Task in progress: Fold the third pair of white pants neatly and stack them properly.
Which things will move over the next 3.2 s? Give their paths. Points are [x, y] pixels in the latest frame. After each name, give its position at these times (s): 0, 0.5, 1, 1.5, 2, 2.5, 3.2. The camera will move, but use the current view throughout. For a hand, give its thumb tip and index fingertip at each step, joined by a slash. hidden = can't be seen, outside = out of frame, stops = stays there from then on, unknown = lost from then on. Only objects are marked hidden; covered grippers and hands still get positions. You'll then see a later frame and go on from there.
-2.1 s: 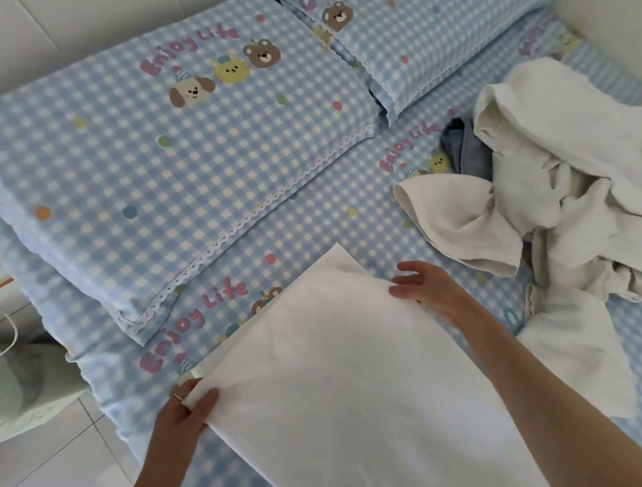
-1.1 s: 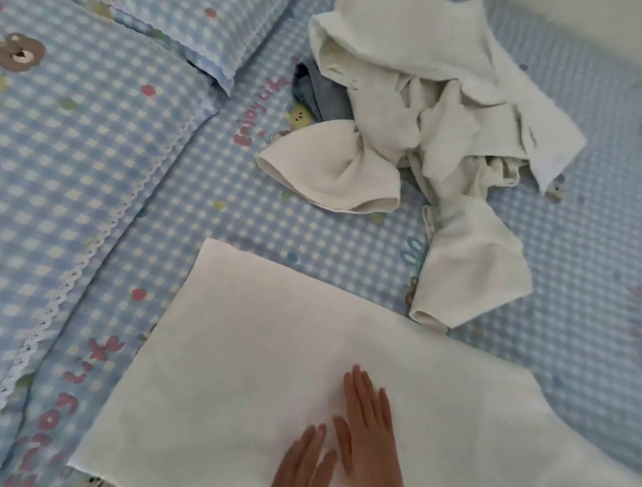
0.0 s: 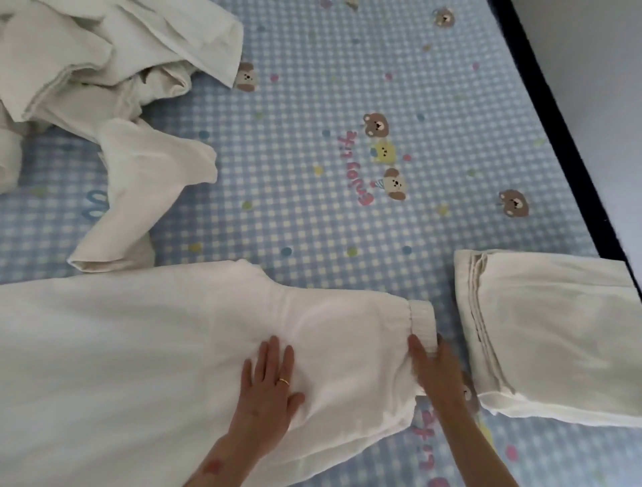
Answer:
white pants with elastic waistband: [191, 372] [94, 399] [61, 402] [5, 407] outside [32, 380] [37, 387]
left hand: [301, 413]/[286, 370] [205, 383]/[190, 380] [58, 398]/[60, 397] [90, 432]/[74, 392] [81, 435]/[62, 397] [81, 431]/[57, 398] [77, 428]/[55, 398]
right hand: [410, 337]/[423, 336] [172, 425]/[170, 384] [175, 378]/[202, 334] [149, 366]/[161, 326] [195, 254]/[190, 262] [218, 300]/[235, 291] [154, 379]/[148, 343]

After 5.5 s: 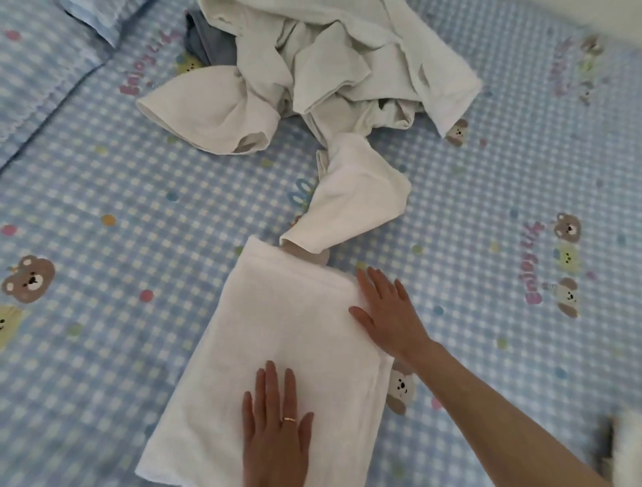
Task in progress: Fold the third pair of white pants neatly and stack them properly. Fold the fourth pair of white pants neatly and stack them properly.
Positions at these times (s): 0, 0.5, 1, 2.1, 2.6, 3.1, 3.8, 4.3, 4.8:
white pants with elastic waistband: [281, 367] [283, 379] [363, 440] outside [621, 356] [625, 345] stops
white pants with back pockets: [346, 146] [346, 146] [346, 146] [346, 146] [346, 146] [346, 146] [370, 204] [390, 253] [398, 246]
left hand: [298, 392]/[282, 367] [283, 458]/[254, 424] outside/[278, 477] outside [589, 379]/[596, 382] unknown
right hand: [354, 305]/[362, 269] [341, 314]/[356, 299] outside outside outside unknown

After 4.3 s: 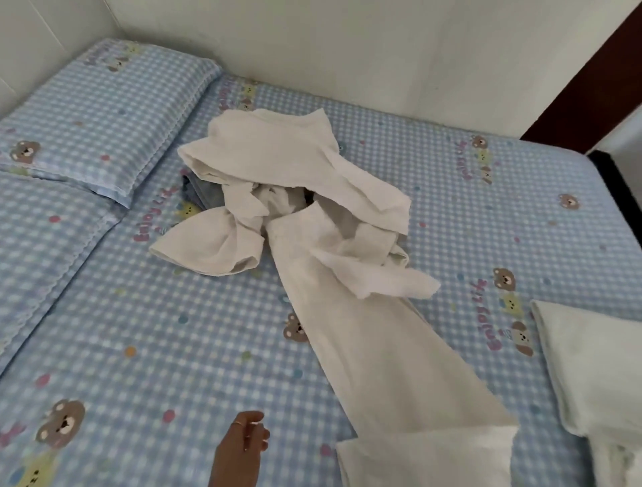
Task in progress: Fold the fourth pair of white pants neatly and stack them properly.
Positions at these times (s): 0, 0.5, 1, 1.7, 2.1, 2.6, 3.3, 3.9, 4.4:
white pants with back pockets: [371, 331] [374, 328] [377, 312] hidden hidden hidden hidden hidden hidden
right hand: outside/[441, 477] [370, 365]/[407, 341] [516, 371]/[537, 369] unknown

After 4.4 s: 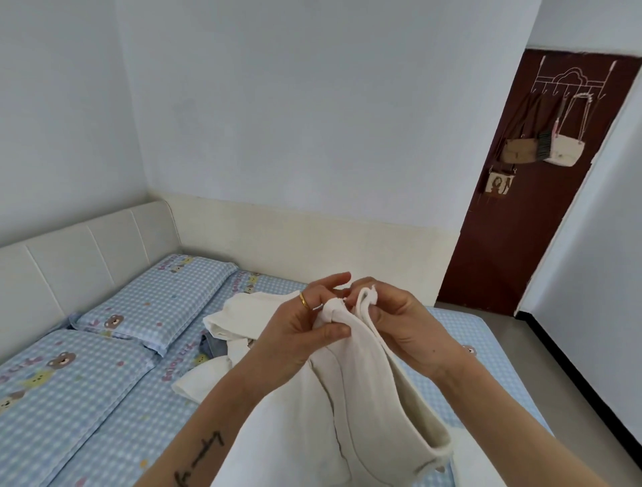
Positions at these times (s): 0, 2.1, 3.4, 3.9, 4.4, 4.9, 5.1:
white pants with back pockets: [336, 412] [169, 354] outside outside outside outside outside
left hand: [350, 330]/[350, 316] [178, 324]/[170, 321] outside outside outside outside outside
right hand: [358, 300]/[344, 300] [252, 186]/[228, 189] outside outside outside/[186, 478] [234, 402]/[237, 403] [218, 402]/[220, 396]

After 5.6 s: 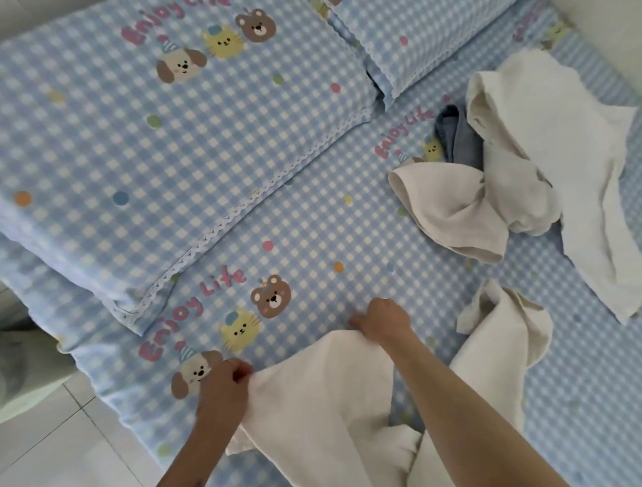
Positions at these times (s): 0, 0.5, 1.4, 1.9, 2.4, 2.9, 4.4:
white pants with back pockets: [406, 447] [323, 388] [303, 374] [409, 429] [432, 473] [452, 482] [376, 445]
left hand: [242, 373]/[254, 371] [196, 374]/[199, 346] [182, 352]/[170, 320] [389, 356]/[390, 336] [361, 323]/[420, 291] [327, 271]/[337, 268] [264, 351]/[262, 332]
right hand: [350, 317]/[371, 315] [334, 258]/[336, 262] [313, 280]/[323, 257] [483, 355]/[487, 376] [441, 450]/[440, 466] [450, 440]/[426, 424] [244, 380]/[246, 345]

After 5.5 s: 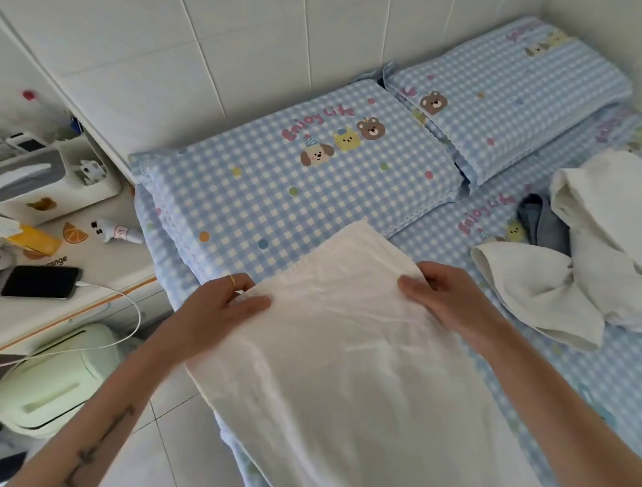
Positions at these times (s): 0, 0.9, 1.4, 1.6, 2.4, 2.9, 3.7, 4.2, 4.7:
white pants with back pockets: [366, 387] [346, 464] [346, 464] outside outside outside outside [425, 474] [359, 426]
left hand: [269, 296]/[256, 306] [366, 454]/[377, 412] outside outside outside outside outside [276, 385]/[269, 347] [280, 373]/[279, 367]
right hand: [399, 281]/[403, 294] [457, 458]/[459, 441] outside outside outside outside outside [386, 368]/[382, 334] [353, 302]/[345, 297]

